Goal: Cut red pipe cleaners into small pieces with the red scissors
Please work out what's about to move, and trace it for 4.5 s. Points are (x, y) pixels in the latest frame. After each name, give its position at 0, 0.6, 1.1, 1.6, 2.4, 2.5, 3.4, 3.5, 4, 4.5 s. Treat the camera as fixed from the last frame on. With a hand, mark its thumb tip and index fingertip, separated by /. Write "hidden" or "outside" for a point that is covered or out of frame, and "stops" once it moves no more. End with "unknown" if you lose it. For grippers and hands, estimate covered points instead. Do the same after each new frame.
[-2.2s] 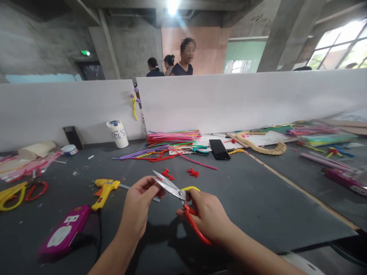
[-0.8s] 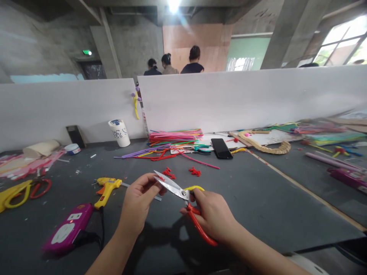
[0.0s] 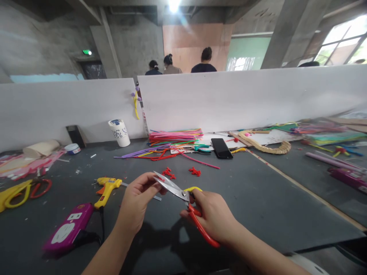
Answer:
red and yellow handled scissors: (187, 196) (186, 196) (186, 197) (185, 196) (186, 189) (185, 187) (191, 183) (189, 184) stops
small red pipe cleaner piece: (162, 179) (162, 179) (161, 179) (161, 178) (181, 203) (181, 202) (180, 195) (180, 195) (182, 198) (182, 198)
left hand: (161, 184)/(161, 179) (161, 183)/(161, 180) (161, 183)/(162, 180) (159, 183)/(160, 180) (178, 207)/(183, 208) (178, 207)/(183, 209) (178, 198)/(181, 203) (179, 197)/(180, 202) (183, 201)/(183, 202) (181, 200)/(181, 202)
right hand: (182, 212)/(191, 204) (180, 211)/(191, 206) (179, 212)/(191, 207) (181, 210)/(194, 208) (189, 203)/(191, 203) (188, 203)/(191, 203) (184, 195)/(186, 197) (184, 196)/(185, 197) (188, 201)/(186, 200) (186, 200)/(186, 199)

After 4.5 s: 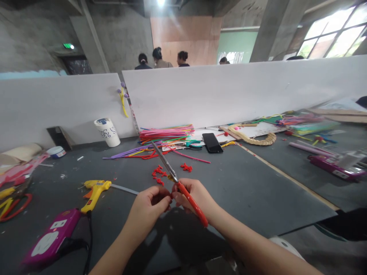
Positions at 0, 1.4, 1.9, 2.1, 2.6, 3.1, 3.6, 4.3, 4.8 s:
red and yellow handled scissors: (177, 182) (176, 194) (176, 194) (176, 195) (176, 195) (175, 197) (183, 183) (179, 184) (183, 179)
small red pipe cleaner piece: (171, 196) (149, 179) (149, 178) (148, 178) (147, 178) (145, 178) (167, 200) (174, 201) (174, 202)
left hand: (170, 198)/(171, 200) (150, 182)/(150, 180) (149, 182)/(150, 181) (150, 181)/(150, 181) (150, 181)/(149, 181) (149, 182)/(149, 179) (167, 194)/(167, 196) (173, 201)/(173, 207) (174, 205)/(177, 207)
right hand: (175, 197)/(176, 196) (168, 213)/(181, 200) (168, 212)/(181, 202) (168, 211)/(181, 203) (168, 211)/(181, 204) (168, 210)/(183, 206) (176, 198)/(179, 201) (179, 202)/(179, 201) (179, 195)/(180, 197)

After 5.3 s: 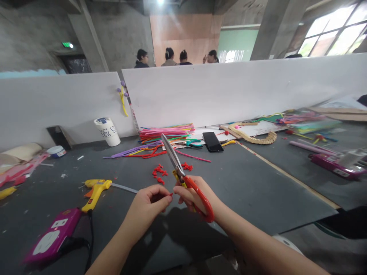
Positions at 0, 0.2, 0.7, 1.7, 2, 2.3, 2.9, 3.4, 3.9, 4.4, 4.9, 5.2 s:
red and yellow handled scissors: (183, 177) (180, 181) (182, 178) (177, 189) (176, 189) (175, 190) (174, 190) (175, 191) (178, 190) (182, 179) (178, 182) (179, 182)
small red pipe cleaner piece: (171, 195) (174, 199) (170, 200) (156, 179) (150, 179) (148, 181) (147, 179) (148, 179) (155, 180) (173, 198) stops
left hand: (173, 198)/(172, 202) (174, 201)/(173, 204) (173, 197)/(173, 201) (154, 182)/(153, 181) (148, 180)/(149, 180) (148, 180)/(148, 179) (147, 180)/(148, 179) (146, 180)/(147, 178) (147, 180)/(147, 178) (174, 199)/(173, 202) (173, 202)/(173, 205) (174, 196)/(177, 200)
right hand: (175, 189)/(179, 194) (174, 194)/(177, 195) (174, 193)/(176, 195) (170, 204)/(179, 194) (169, 206)/(179, 194) (170, 203)/(181, 196) (170, 203)/(181, 198) (169, 202)/(181, 198) (171, 201)/(184, 201) (176, 193)/(177, 195) (179, 198)/(179, 199) (177, 195)/(178, 197)

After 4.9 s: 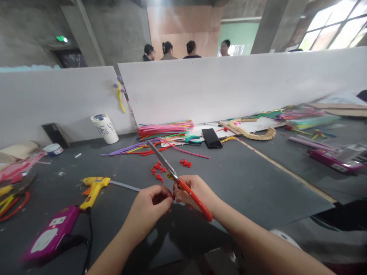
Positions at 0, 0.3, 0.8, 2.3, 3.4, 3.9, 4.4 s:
red and yellow handled scissors: (177, 179) (178, 178) (180, 177) (193, 155) (182, 167) (171, 178) (177, 173)
small red pipe cleaner piece: (173, 197) (173, 196) (174, 196) (187, 162) hidden hidden hidden
small red pipe cleaner piece: hidden hidden hidden (163, 175) (158, 180) (167, 193) (169, 188)
left hand: (172, 198)/(172, 201) (173, 193)/(176, 196) (173, 196)/(175, 198) (165, 161)/(167, 165) (159, 180)/(160, 179) (168, 193)/(166, 187) (168, 192)/(169, 191)
right hand: (178, 195)/(178, 196) (176, 192)/(177, 193) (176, 190)/(177, 192) (192, 162)/(195, 167) (181, 174)/(190, 179) (171, 191)/(172, 192) (175, 187)/(175, 188)

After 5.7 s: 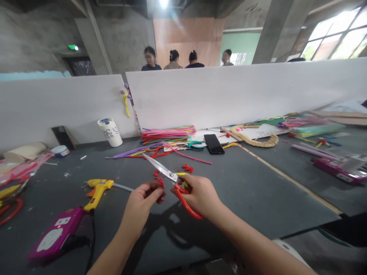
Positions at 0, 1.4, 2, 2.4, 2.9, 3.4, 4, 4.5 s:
red and yellow handled scissors: (176, 180) (176, 193) (176, 194) (175, 193) (183, 177) (178, 182) stops
small red pipe cleaner piece: (161, 184) (148, 180) (147, 180) (146, 178) (169, 197) (173, 200) (171, 198) (172, 197)
left hand: (164, 189)/(163, 188) (149, 183)/(152, 183) (149, 182)/(152, 182) (148, 183)/(149, 180) (170, 197)/(172, 200) (174, 201)/(176, 202) (173, 200)/(174, 198) (174, 199)/(176, 198)
right hand: (175, 190)/(180, 189) (172, 205)/(185, 202) (170, 208)/(185, 203) (170, 206)/(185, 203) (176, 194)/(176, 197) (179, 199)/(179, 200) (178, 199)/(177, 198) (178, 199)/(177, 197)

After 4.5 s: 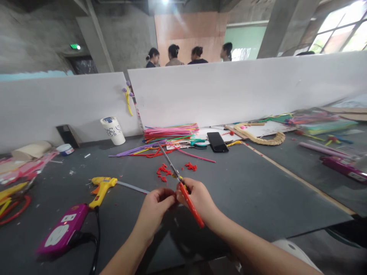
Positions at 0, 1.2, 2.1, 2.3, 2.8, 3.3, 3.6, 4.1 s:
red and yellow handled scissors: (181, 181) (179, 192) (178, 193) (178, 193) (177, 192) (176, 193) (176, 193) (182, 187)
small red pipe cleaner piece: (175, 196) (150, 179) (149, 177) (149, 177) (148, 177) (149, 177) (149, 177) (161, 181)
left hand: (177, 197)/(179, 196) (151, 180)/(153, 180) (151, 180)/(152, 179) (151, 180)/(152, 179) (150, 179)/(151, 178) (150, 179)/(151, 177) (150, 179)/(150, 177) (162, 184)/(162, 184)
right hand: (182, 198)/(181, 196) (174, 204)/(186, 200) (172, 203)/(186, 201) (171, 204)/(186, 201) (171, 205)/(186, 202) (170, 206)/(185, 201) (170, 204)/(185, 201) (175, 197)/(184, 203)

